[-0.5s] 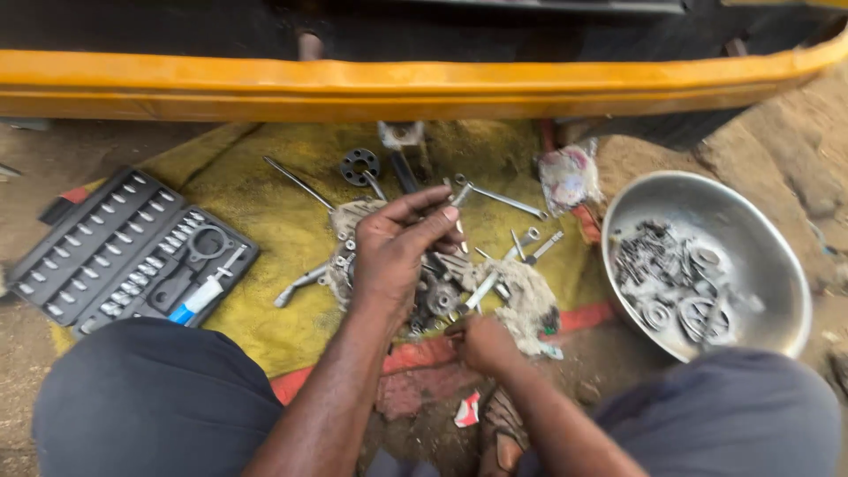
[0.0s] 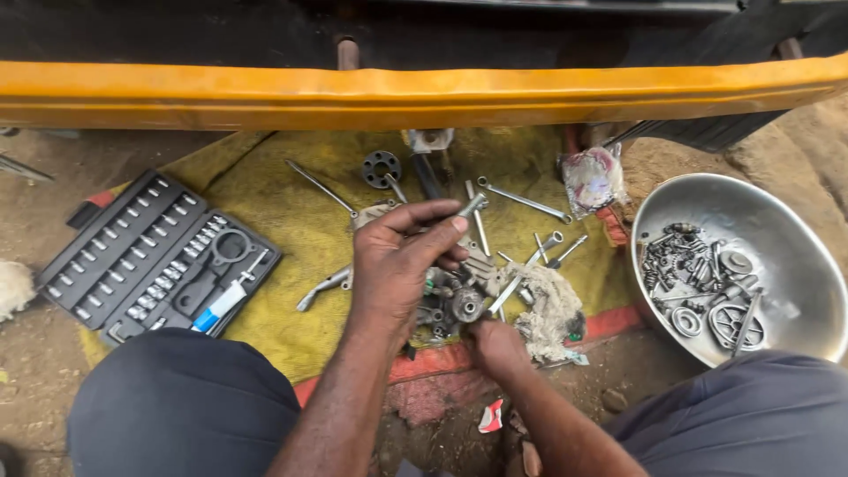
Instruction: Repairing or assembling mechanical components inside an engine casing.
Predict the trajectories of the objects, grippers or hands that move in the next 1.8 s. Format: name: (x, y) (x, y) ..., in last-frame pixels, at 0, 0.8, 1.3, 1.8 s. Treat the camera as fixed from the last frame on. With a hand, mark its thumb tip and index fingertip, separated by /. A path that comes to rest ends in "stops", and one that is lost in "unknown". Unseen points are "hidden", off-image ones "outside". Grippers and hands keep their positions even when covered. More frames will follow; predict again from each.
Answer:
dirty white cotton rag: (549, 310) (533, 314) (515, 341) (442, 357)
left hand: (458, 227)/(456, 207) (454, 222)/(453, 206) (445, 231)/(446, 211) (447, 267)/(451, 263)
right hand: (464, 338)/(465, 337) (536, 330)/(540, 330) (536, 308)/(556, 312) (519, 283)/(509, 278)

